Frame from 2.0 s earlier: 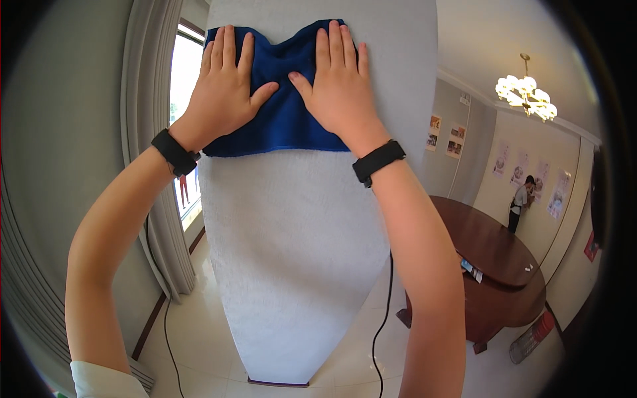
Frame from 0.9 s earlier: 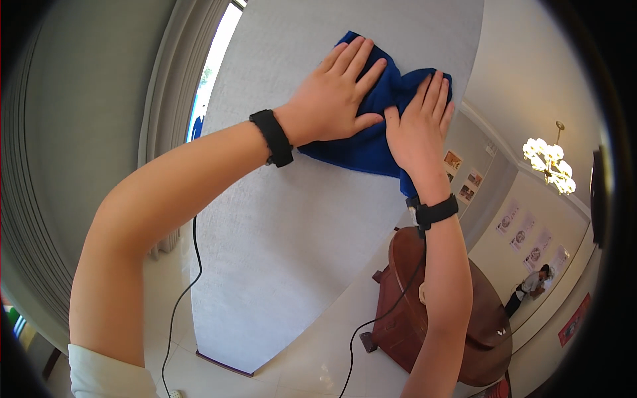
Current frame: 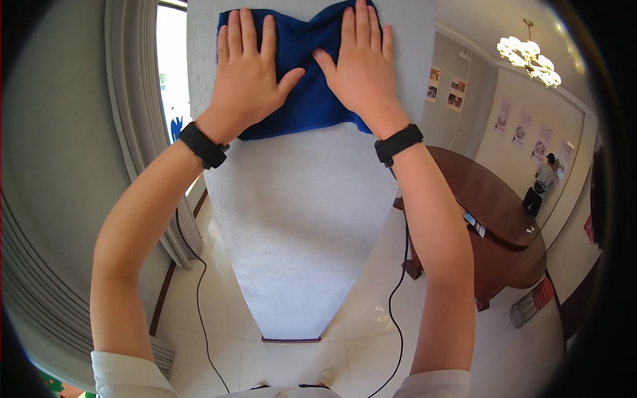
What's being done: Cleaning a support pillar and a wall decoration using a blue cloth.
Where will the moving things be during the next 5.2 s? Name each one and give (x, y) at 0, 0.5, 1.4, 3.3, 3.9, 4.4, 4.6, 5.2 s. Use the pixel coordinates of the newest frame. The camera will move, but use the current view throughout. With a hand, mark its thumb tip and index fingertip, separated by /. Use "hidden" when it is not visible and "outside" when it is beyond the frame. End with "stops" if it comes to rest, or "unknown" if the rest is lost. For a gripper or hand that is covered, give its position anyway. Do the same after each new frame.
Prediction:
blue cloth: (304, 72) (406, 93) (298, 194) (269, 280) (407, 293) (386, 290) (295, 296) (334, 314)
left hand: (300, 67)/(269, 18) (411, 87)/(404, 31) (301, 186)/(248, 68) (267, 307)/(241, 279) (385, 316)/(395, 284) (366, 313)/(361, 283) (290, 319)/(261, 296) (320, 335)/(308, 312)
right hand: (325, 47)/(351, 8) (420, 84)/(446, 65) (310, 161)/(373, 76) (278, 286)/(286, 255) (427, 288)/(461, 265) (410, 282)/(455, 251) (299, 300)/(335, 261) (340, 311)/(363, 287)

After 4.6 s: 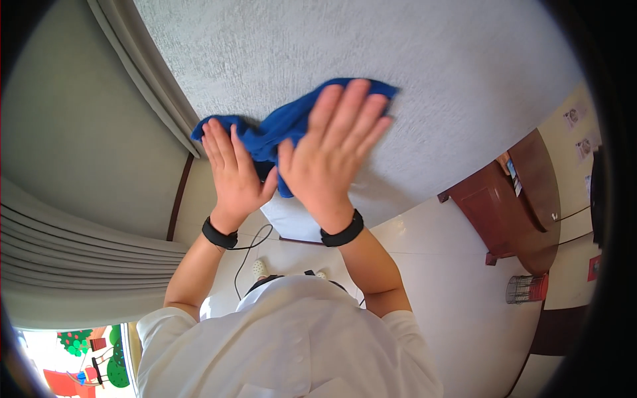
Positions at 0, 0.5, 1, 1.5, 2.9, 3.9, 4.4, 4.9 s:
blue cloth: (281, 129) (333, 171) (383, 198) (271, 192) (243, 207) (173, 277) (148, 320) (126, 343)
left hand: (280, 164)/(244, 126) (314, 196)/(303, 162) (355, 208)/(370, 186) (269, 205)/(259, 182) (247, 230)/(241, 215) (177, 283)/(176, 283) (153, 326)/(150, 326) (136, 350)/(135, 354)
right hand: (284, 134)/(326, 84) (341, 171)/(369, 146) (383, 194)/(430, 188) (278, 194)/(282, 181) (252, 225)/(248, 204) (173, 270)/(168, 270) (143, 315)/(145, 318) (121, 336)/(117, 332)

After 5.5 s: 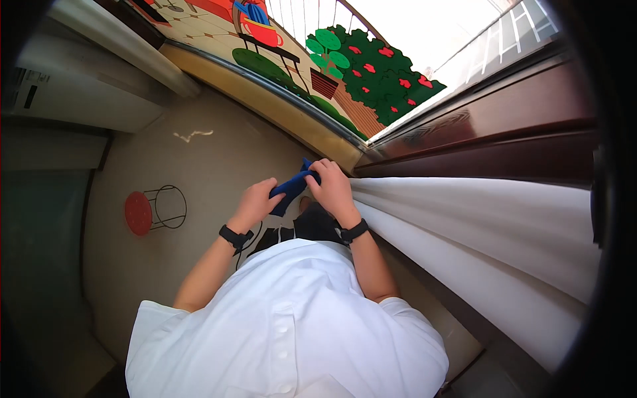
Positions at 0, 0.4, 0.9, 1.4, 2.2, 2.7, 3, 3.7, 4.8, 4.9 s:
blue cloth: (293, 186) (242, 104) (224, 22) outside outside outside outside outside outside (285, 9)
left hand: (283, 194)/(274, 190) (233, 139)/(230, 138) (208, 20)/(211, 19) outside outside outside outside outside outside outside/(280, 1)
right hand: (309, 177)/(314, 170) (256, 99)/(258, 92) outside outside outside outside outside outside (429, 89)/(446, 96) (438, 86)/(459, 99)

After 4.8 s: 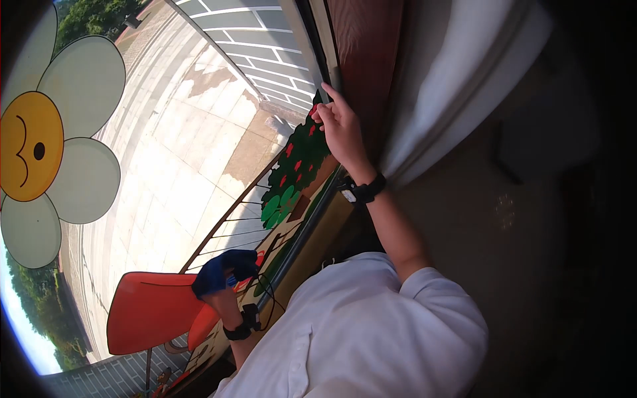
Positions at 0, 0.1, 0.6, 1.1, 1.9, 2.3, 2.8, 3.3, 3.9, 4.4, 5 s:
blue cloth: (225, 269) (234, 251) (244, 230) (251, 206) (274, 120) (277, 121) (254, 158) (230, 204) (243, 266) (253, 274) (244, 308)
left hand: (219, 265)/(226, 265) (222, 261)/(224, 256) (230, 246)/(228, 230) (244, 212)/(250, 198) (271, 138)/(283, 120) (281, 133)/(289, 119) (252, 171)/(254, 160) (215, 248)/(221, 242) (228, 287)/(228, 285) (241, 311)/(218, 299) (234, 339)/(218, 323)
right hand: (319, 110)/(318, 92) (314, 101)/(318, 79) (312, 110)/(321, 76) (316, 101)/(316, 75) (313, 104)/(310, 73) (313, 113)/(308, 80) (283, 166)/(274, 164) (258, 194)/(253, 199) (272, 269)/(248, 258) (289, 250)/(266, 229) (274, 278)/(258, 262)

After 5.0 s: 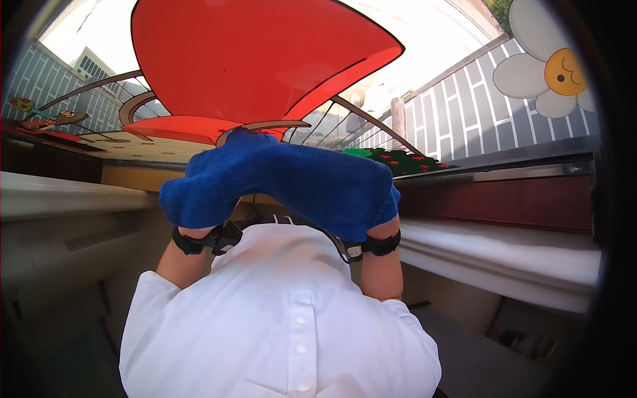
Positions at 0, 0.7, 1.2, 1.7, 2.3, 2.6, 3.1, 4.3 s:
blue cloth: (284, 177) (285, 86) (289, 113) (297, 100) (244, 118) (248, 114) (253, 110) (255, 121)
left hand: (225, 184)/(235, 151) (207, 94)/(236, 72) (235, 109)/(243, 107) (245, 90)/(254, 95) (192, 130)/(204, 141) (208, 216)/(202, 209) (213, 224)/(205, 219) (204, 231)/(200, 229)
right hand: (347, 198)/(340, 170) (320, 129)/(312, 106) (306, 133)/(303, 122) (336, 120)/(338, 112) (283, 105)/(286, 112) (263, 107)/(268, 110) (274, 103)/(276, 103) (265, 113)/(275, 113)

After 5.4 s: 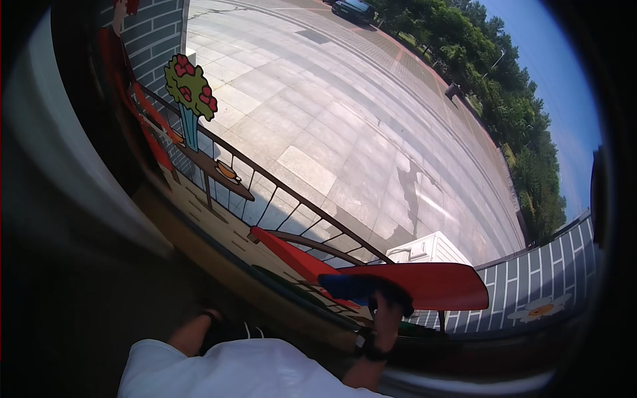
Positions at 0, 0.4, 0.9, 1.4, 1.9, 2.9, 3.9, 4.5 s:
blue cloth: (363, 289) (365, 287) (368, 290) (361, 287) (320, 256) (239, 179) (387, 296) (366, 304)
left hand: (234, 308)/(234, 302) (224, 309)/(223, 308) (219, 306)/(219, 309) (206, 300)/(205, 302) (198, 285)/(197, 287) (223, 184)/(224, 194) (358, 288)/(378, 275) (363, 294)/(359, 294)
right hand: (377, 292)/(379, 289) (374, 291)/(374, 289) (377, 292)/(373, 294) (374, 288)/(370, 288) (332, 260)/(326, 258) (232, 204)/(242, 193) (381, 319)/(384, 305) (375, 307)/(369, 301)

